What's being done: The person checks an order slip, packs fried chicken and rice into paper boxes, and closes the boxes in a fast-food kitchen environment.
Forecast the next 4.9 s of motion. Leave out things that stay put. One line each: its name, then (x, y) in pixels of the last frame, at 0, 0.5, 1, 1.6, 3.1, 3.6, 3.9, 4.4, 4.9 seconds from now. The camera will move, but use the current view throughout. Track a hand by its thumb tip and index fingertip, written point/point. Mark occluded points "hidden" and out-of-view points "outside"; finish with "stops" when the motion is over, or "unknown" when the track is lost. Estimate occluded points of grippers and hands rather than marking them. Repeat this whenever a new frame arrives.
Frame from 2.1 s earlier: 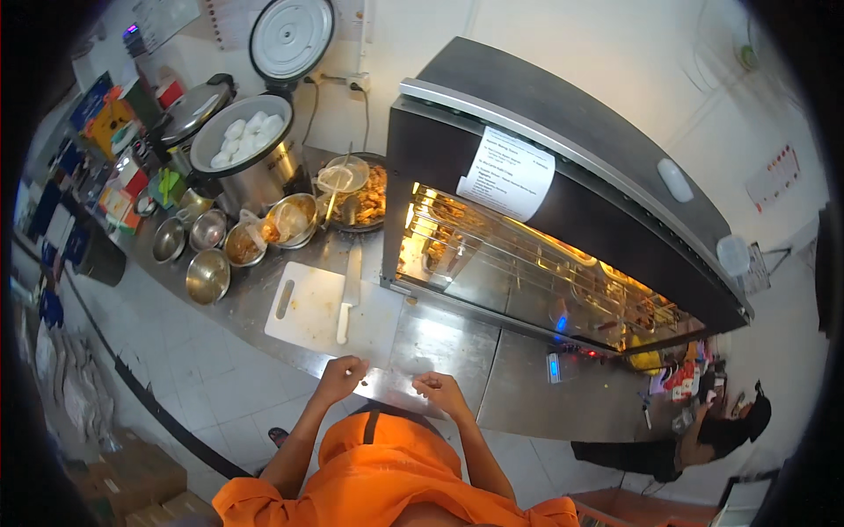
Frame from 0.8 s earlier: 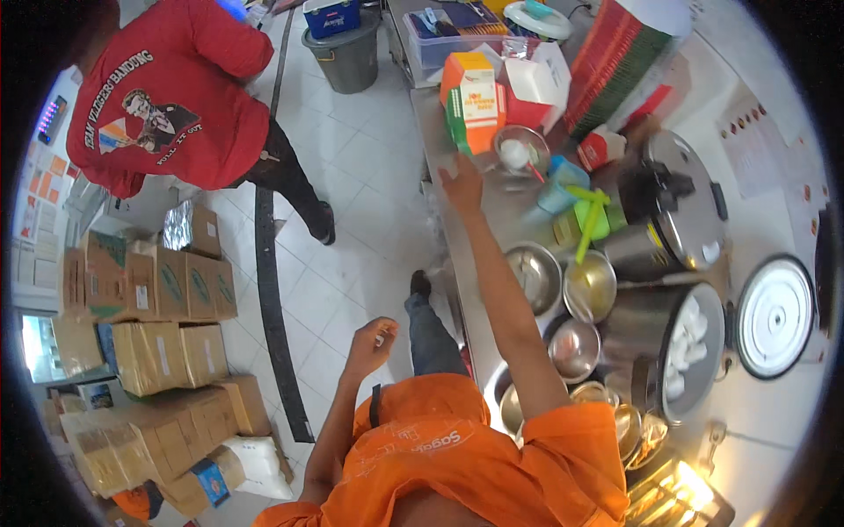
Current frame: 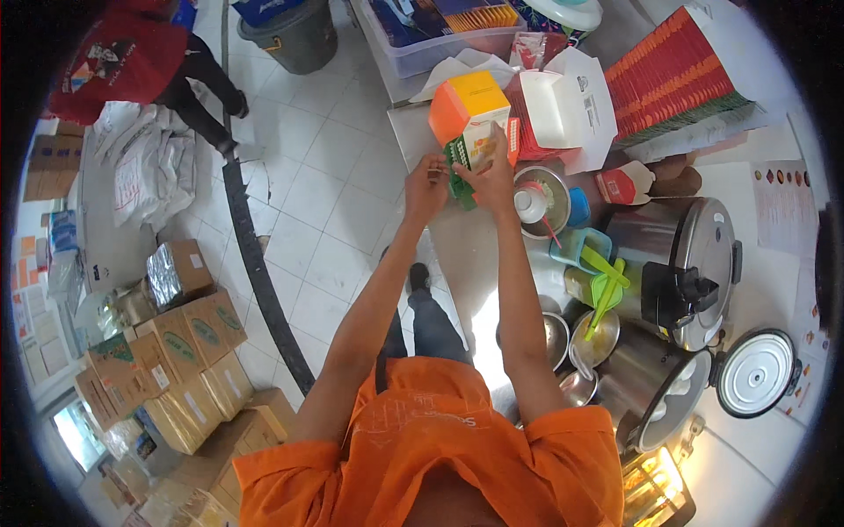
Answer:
orange, green and yellow paper food box: (471, 121) (471, 119) (557, 118) (518, 525) outside (573, 522) (592, 517) stops
orange, green and yellow paper food box: hidden hidden (570, 72) outside outside outside outside (568, 520) outside
orange, green and yellow paper food box: hidden hidden (554, 126) (512, 488) (565, 504) (571, 505) (566, 516) (559, 517) outside
left hand: (445, 172)/(446, 161) (459, 160)/(455, 140) (459, 157)/(438, 125) (522, 480)/(527, 470) (562, 507)/(562, 502) (571, 489)/(569, 484) (565, 501)/(568, 494) (559, 521)/(557, 519) outside/(568, 526)
right hand: (455, 168)/(496, 124) (478, 171)/(486, 158) (584, 192)/(586, 185) (483, 488)/(512, 496) (564, 508)/(576, 500) (563, 514)/(575, 502) (556, 521)/(570, 515) (552, 510)/(552, 502) (569, 525)/(577, 525)

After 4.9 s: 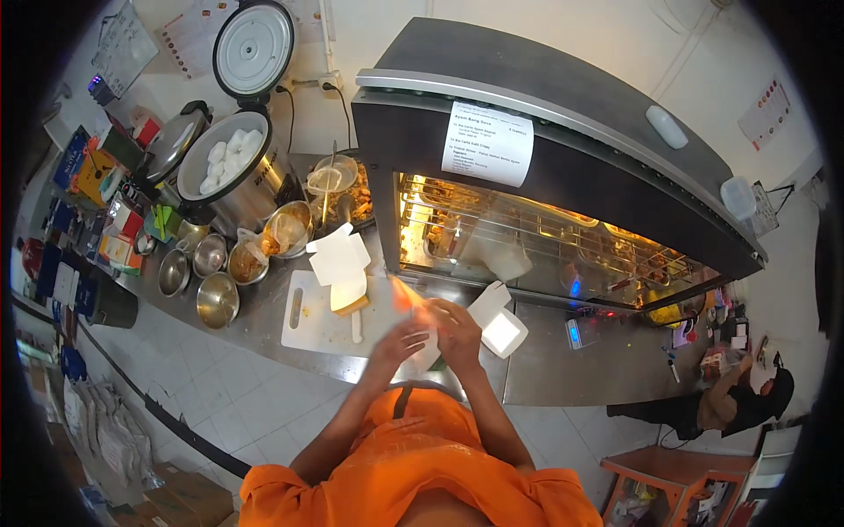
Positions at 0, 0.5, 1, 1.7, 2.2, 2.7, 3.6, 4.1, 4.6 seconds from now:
orange, green and yellow paper food box: (418, 327) (384, 359) (375, 333) (361, 328) (359, 325) (390, 332) (348, 382) (356, 348) (346, 341)
left hand: (417, 351)/(420, 327) (381, 316)/(382, 313) (403, 324)/(400, 314) (393, 324)/(389, 317) (388, 325)/(385, 317) (394, 343)/(401, 336) (385, 368)/(387, 366) (390, 376)/(395, 372) (390, 366)/(395, 363)
right hand: (435, 323)/(427, 306) (402, 314)/(402, 304) (407, 314)/(405, 308) (402, 331)/(398, 318) (397, 332)/(393, 313) (380, 350)/(389, 310) (400, 365)/(397, 356) (396, 370)/(397, 366) (396, 362)/(396, 358)

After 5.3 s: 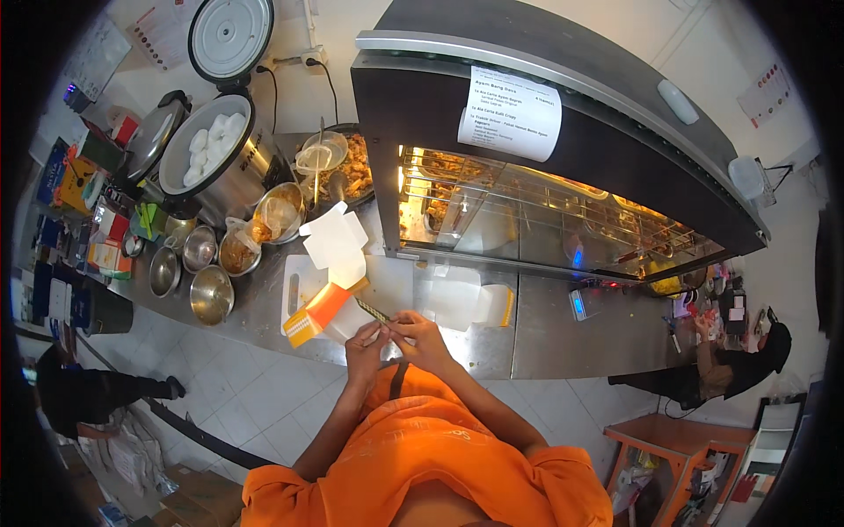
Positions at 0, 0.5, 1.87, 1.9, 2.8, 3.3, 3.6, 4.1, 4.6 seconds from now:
orange, green and yellow paper food box: (471, 300) (471, 300) (479, 302) (478, 302) (433, 273) (408, 290) (428, 313) (467, 304) (531, 342)
orange, green and yellow paper food box: (334, 314) (390, 318) (570, 303) stops
left hand: (384, 329)/(385, 321) (359, 320)/(370, 319) (473, 312)/(458, 332) (470, 311)/(457, 331) (409, 294)/(412, 284) (425, 296)/(426, 289) (438, 302)/(440, 297) (432, 297)/(433, 289) (467, 338)/(468, 336)
right hand: (394, 338)/(388, 329) (405, 305)/(400, 289) (573, 302)/(587, 300) (555, 298)/(572, 294) (445, 306)/(433, 296) (435, 295)/(437, 283) (451, 294)/(452, 286) (460, 308)/(461, 292) (493, 322)/(499, 296)

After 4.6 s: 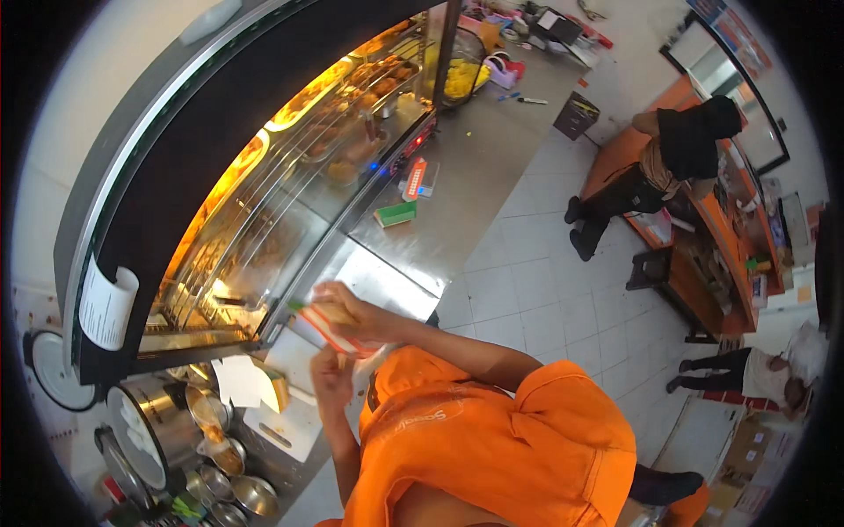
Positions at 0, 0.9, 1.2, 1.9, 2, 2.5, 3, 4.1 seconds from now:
orange, green and yellow paper food box: (336, 329) (318, 372) (307, 364) (314, 384) (316, 389) (338, 350) (319, 377) (336, 284)
left hand: (340, 349)/(340, 347) (344, 338)/(343, 339) (358, 356)/(364, 352) (363, 353)/(366, 346) (361, 352)/(364, 346) (312, 358)/(323, 350) (276, 348)/(288, 350) (302, 383)/(300, 383)
right hand: (328, 327)/(315, 302) (360, 341)/(357, 334) (361, 356)/(363, 350) (365, 349)/(363, 345) (366, 349)/(362, 346) (348, 349)/(323, 340) (312, 331)/(312, 335) (311, 326)/(304, 312)

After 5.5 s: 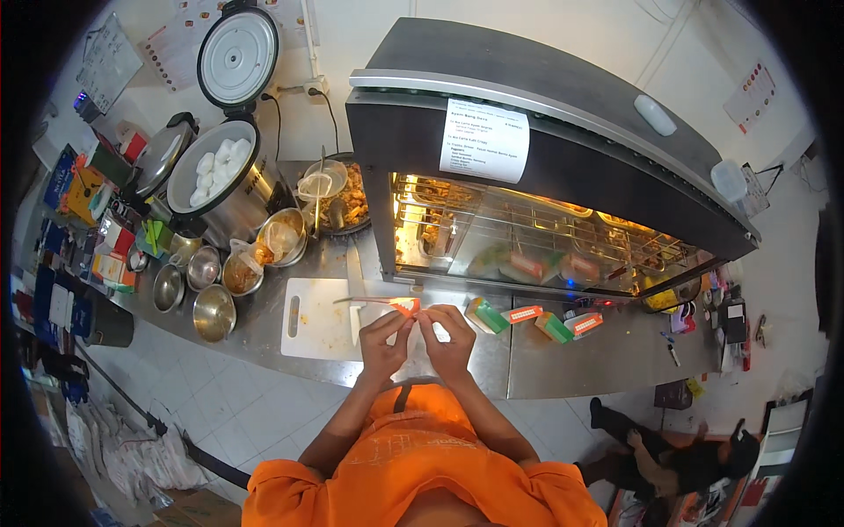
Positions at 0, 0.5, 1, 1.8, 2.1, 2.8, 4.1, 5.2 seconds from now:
orange, green and yellow paper food box: (389, 316) (390, 324) (412, 329) (419, 322) (384, 319) (371, 315) (419, 351) (356, 362)
left hand: (411, 320)/(414, 311) (413, 330)/(414, 325) (418, 336)/(420, 327) (421, 324)/(419, 316) (392, 322)/(391, 312) (388, 321)/(385, 311) (417, 365)/(422, 360) (397, 359)/(393, 352)
right hand: (422, 316)/(423, 310) (427, 326)/(427, 318) (427, 335)/(430, 331) (435, 313)/(433, 307) (421, 307)/(417, 300) (407, 312)/(406, 307) (413, 327)/(411, 304) (404, 366)/(411, 366)

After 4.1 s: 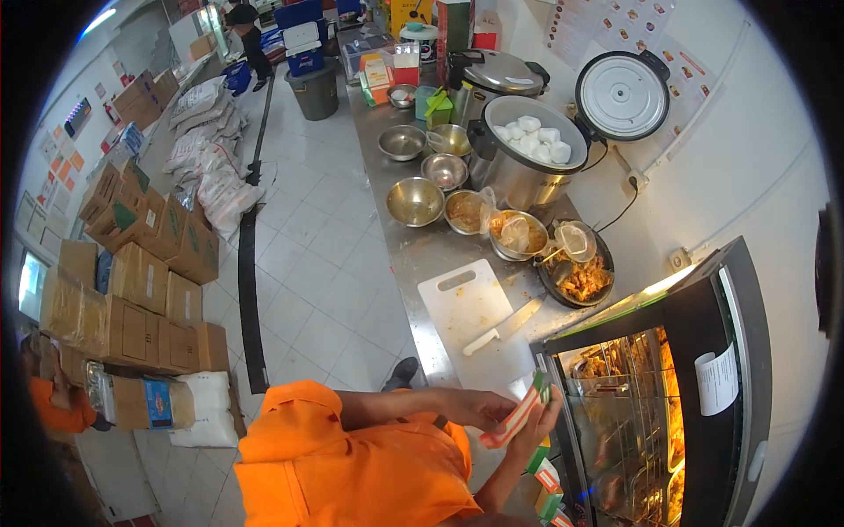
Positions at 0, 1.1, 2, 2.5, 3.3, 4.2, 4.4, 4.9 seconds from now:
orange, green and yellow paper food box: (517, 415) (460, 361) (460, 367) (456, 355) (496, 400) (526, 417) (511, 384) (492, 398)
orange, green and yellow paper food box: (542, 465) (542, 465) (542, 465) (542, 465) (542, 465) (542, 465) (548, 453) (507, 456)
left hand: (515, 423)/(517, 423) (480, 394)/(483, 387) (473, 411)/(473, 404) (484, 388)/(487, 385) (540, 362)/(528, 364) (527, 408)/(528, 406) (508, 380)/(509, 378) (491, 389)/(494, 386)
right hand: (532, 399)/(543, 384) (479, 404)/(482, 409) (479, 413)/(478, 409) (479, 398)/(483, 389) (559, 390)/(550, 386) (536, 433)/(533, 428) (526, 453)/(546, 438) (487, 468)/(494, 460)

